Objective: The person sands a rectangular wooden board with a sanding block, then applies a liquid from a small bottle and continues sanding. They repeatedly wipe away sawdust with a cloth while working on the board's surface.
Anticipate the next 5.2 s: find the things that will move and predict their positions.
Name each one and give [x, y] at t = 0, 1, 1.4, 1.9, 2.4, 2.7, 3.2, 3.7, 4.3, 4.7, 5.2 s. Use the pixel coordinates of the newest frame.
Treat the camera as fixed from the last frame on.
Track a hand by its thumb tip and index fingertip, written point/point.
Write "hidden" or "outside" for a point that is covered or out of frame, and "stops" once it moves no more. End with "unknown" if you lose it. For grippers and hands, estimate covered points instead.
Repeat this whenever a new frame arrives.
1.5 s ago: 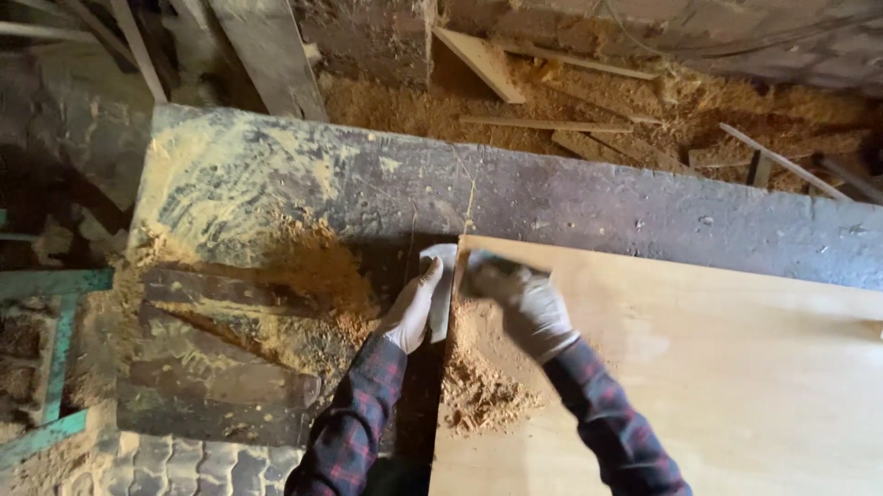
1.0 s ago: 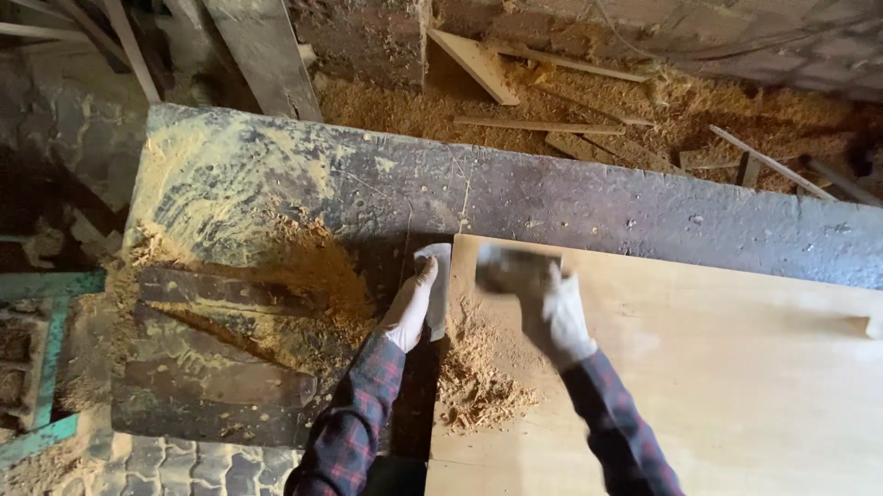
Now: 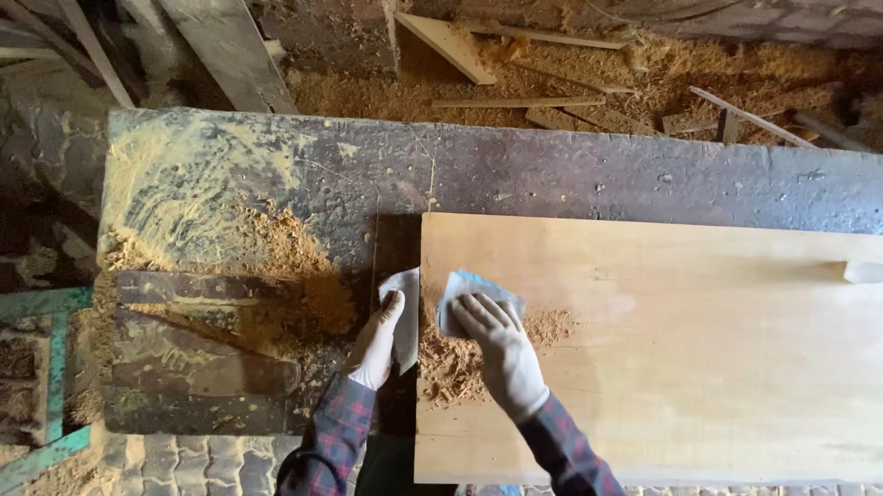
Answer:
blue-edged flat scraper pad: [476, 303] [480, 298] [458, 254] [500, 284] [530, 313] [522, 348] [633, 283] [584, 294] [616, 280] [597, 257] [613, 254]
silver metal scraper plate: [403, 314] [413, 318] [413, 317] [409, 308] [393, 313] [398, 314] [391, 313] [385, 315] [389, 317] [392, 312] [383, 314]
pile of sawdust filler: [453, 365] [463, 367] [468, 359] [465, 354] [458, 333] [463, 329] [473, 334] [463, 334] [472, 347] stops
left hand: [396, 299]/[398, 299] [408, 299]/[414, 292] [406, 295]/[409, 291] [409, 292]/[420, 290] [392, 294]/[394, 289] [395, 296]/[395, 287] [389, 296]/[384, 290] [384, 297]/[377, 291] [388, 299]/[377, 292] [392, 296]/[386, 290] [381, 297]/[376, 292]
right hand: [479, 335]/[446, 312] [484, 324]/[458, 300] [479, 278]/[431, 259] [508, 308]/[495, 278] [541, 335]/[512, 307] [532, 368]/[513, 332] [626, 311]/[620, 278] [578, 322]/[576, 285] [625, 304]/[619, 272] [607, 285]/[602, 253] [606, 284]/[603, 247]

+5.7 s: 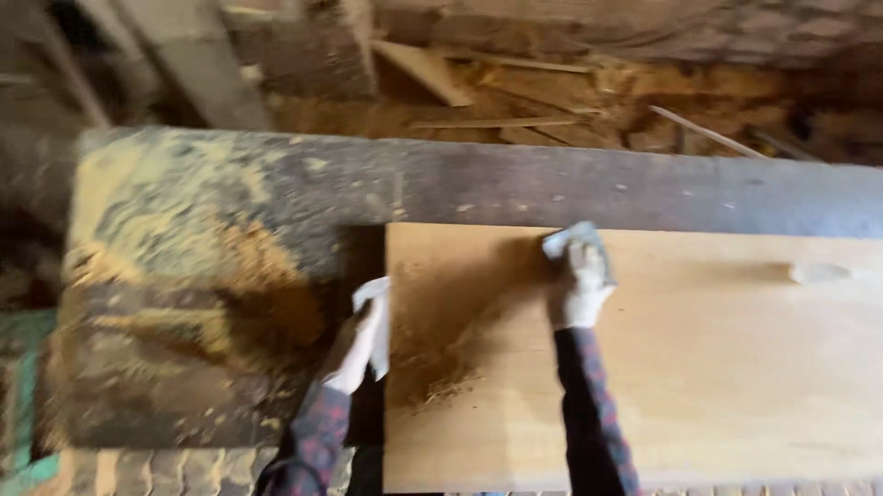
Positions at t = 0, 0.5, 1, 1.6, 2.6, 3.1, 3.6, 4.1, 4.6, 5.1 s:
blue-edged flat scraper pad: [577, 254] [414, 255] [422, 297] [424, 298] [519, 278] [409, 284] [431, 276] [431, 260] [643, 287] [578, 243]
pile of sawdust filler: [430, 361] [411, 372] [415, 370] [406, 382] [426, 365] [412, 376] [420, 368] stops
left hand: [368, 307]/[378, 295] [366, 303]/[375, 299] [368, 308]/[375, 306] [374, 286]/[385, 298] [366, 294]/[377, 288] [367, 294]/[391, 303] [359, 292]/[375, 289] stops
right hand: [571, 251]/[578, 236] [425, 278]/[404, 252] [439, 320]/[404, 295] [438, 328]/[413, 290] [505, 295]/[490, 280] [419, 288]/[412, 278] [432, 294]/[417, 269] [429, 285]/[415, 244] [542, 273]/[523, 248] [523, 239]/[510, 224]

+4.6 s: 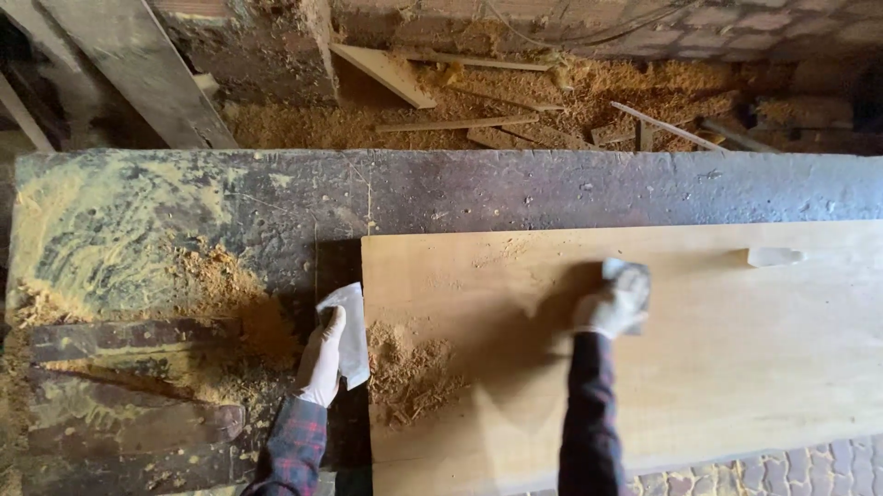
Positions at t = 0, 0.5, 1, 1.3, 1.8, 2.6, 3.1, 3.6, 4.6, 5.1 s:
blue-edged flat scraper pad: [625, 289] [560, 250] [404, 305] [403, 343] [398, 384] [412, 368] [466, 416] [472, 391] [505, 315] [536, 343]
silver metal scraper plate: [349, 329] [346, 331] [352, 330] [355, 327] [352, 389] [359, 391] [357, 396] [354, 390] [348, 401] [342, 393]
pile of sawdust filler: [411, 372] [411, 372] [411, 372] [394, 405] [391, 428] [400, 446] [401, 435] [422, 395] [443, 421] [443, 421]
left hand: [335, 310]/[346, 306] [333, 310]/[348, 305] [339, 311]/[354, 302] [347, 316]/[361, 321] [353, 374]/[362, 372] [357, 378]/[369, 372] [352, 384]/[364, 382] [354, 378]/[361, 396] [346, 386]/[360, 391] [341, 378]/[345, 401]
right hand: [525, 279]/[505, 256] [505, 248]/[491, 233] [406, 309]/[379, 293] [414, 364]/[376, 346] [420, 390]/[367, 383] [401, 388]/[381, 361] [468, 435]/[439, 408] [482, 419]/[457, 380] [498, 337]/[478, 320] [523, 372]/[506, 354]

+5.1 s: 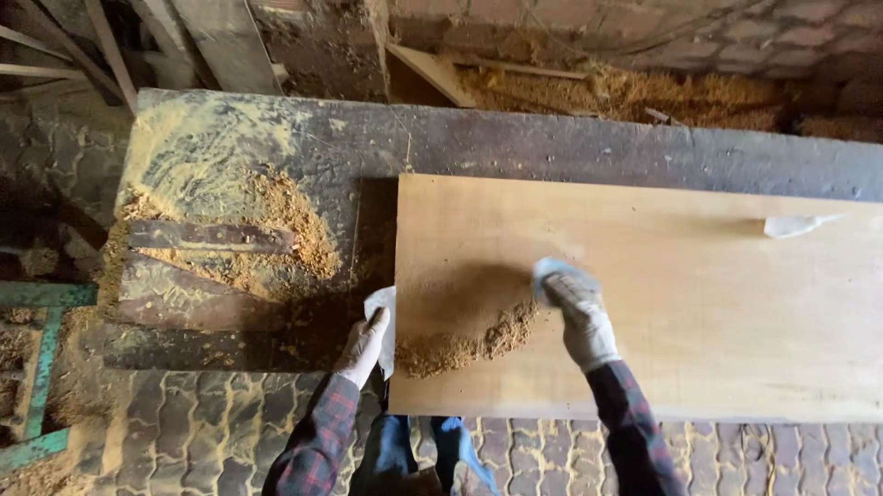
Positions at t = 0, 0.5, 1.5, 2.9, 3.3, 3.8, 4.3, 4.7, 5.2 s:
blue-edged flat scraper pad: [561, 281] [492, 346] [465, 347] [448, 322] [428, 297] [448, 335] [521, 289] [464, 313] [423, 337]
silver metal scraper plate: [384, 325] [389, 322] [399, 336] [399, 356] [387, 373] [377, 376] [379, 373] [400, 371] [399, 370]
pile of sawdust filler: [472, 343] [431, 349] [514, 323] [502, 316] [442, 366] [487, 351] [493, 344] [486, 384] [486, 361]
left hand: [384, 310]/[386, 335] [388, 309]/[391, 331] [398, 324]/[405, 333] [388, 345]/[394, 338] [369, 356]/[380, 345] [356, 367]/[365, 361] [371, 360]/[378, 339] [390, 353]/[392, 349] [384, 357]/[403, 353]
right hand: [549, 310]/[532, 289] [508, 369]/[476, 340] [474, 367]/[442, 349] [458, 334]/[429, 330] [439, 339]/[412, 312] [458, 358]/[432, 361] [538, 314]/[516, 291] [467, 331]/[450, 312] [404, 358]/[389, 350]

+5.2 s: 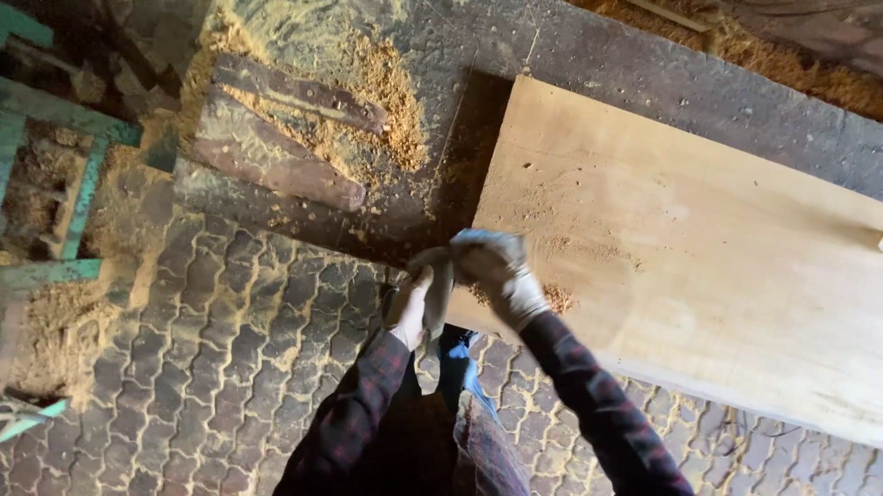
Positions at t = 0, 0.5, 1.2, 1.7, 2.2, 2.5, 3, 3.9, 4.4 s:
blue-edged flat scraper pad: [487, 254] [505, 315] [499, 270] [512, 302] [539, 236] [486, 248] [491, 271] [464, 291] [490, 228]
silver metal scraper plate: [436, 284] [437, 282] [435, 282] [435, 279] [430, 275] [429, 276] [426, 276] [412, 276] [414, 280]
pile of sawdust filler: [546, 295] [520, 287] [539, 273] [509, 259] [491, 246] [548, 255] [544, 248] [542, 240] [604, 253]
left hand: [427, 266]/[441, 270] [429, 267]/[431, 266] [424, 265]/[429, 261] [425, 264]/[429, 259] [423, 262]/[428, 268] [421, 263]/[423, 260] [421, 262]/[424, 257] [410, 266]/[409, 267] [410, 270]/[404, 268]
right hand: [462, 269]/[449, 257] [510, 322]/[485, 305] [490, 289]/[471, 276] [496, 304]/[484, 288] [537, 264]/[515, 232] [495, 270]/[469, 241] [500, 293]/[477, 275] [469, 306]/[469, 273] [504, 241]/[496, 227]

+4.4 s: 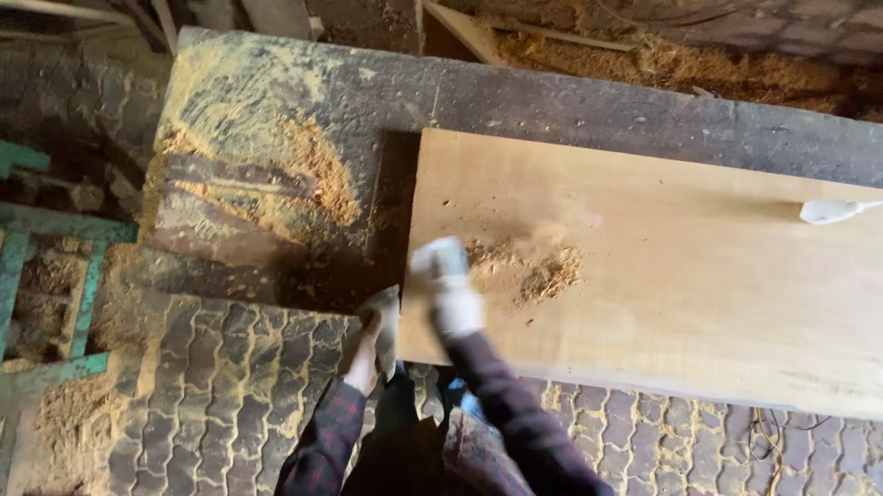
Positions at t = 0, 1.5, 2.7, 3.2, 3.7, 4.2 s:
blue-edged flat scraper pad: [439, 265] [532, 218] [529, 212] [501, 268] [503, 216] [463, 232]
silver metal scraper plate: [385, 324] [398, 234] [408, 221] [410, 238] stops
pile of sawdust filler: [541, 271] [598, 264] stops
left hand: [376, 315]/[376, 314] [396, 223]/[396, 242] [408, 210]/[415, 219] [406, 228]/[407, 244] [407, 224]/[414, 245] [410, 224]/[415, 239]
right hand: [453, 275]/[444, 263] [519, 234]/[521, 205] [522, 230]/[517, 222] [489, 284]/[487, 253] [494, 255]/[483, 219] [474, 250]/[461, 218]

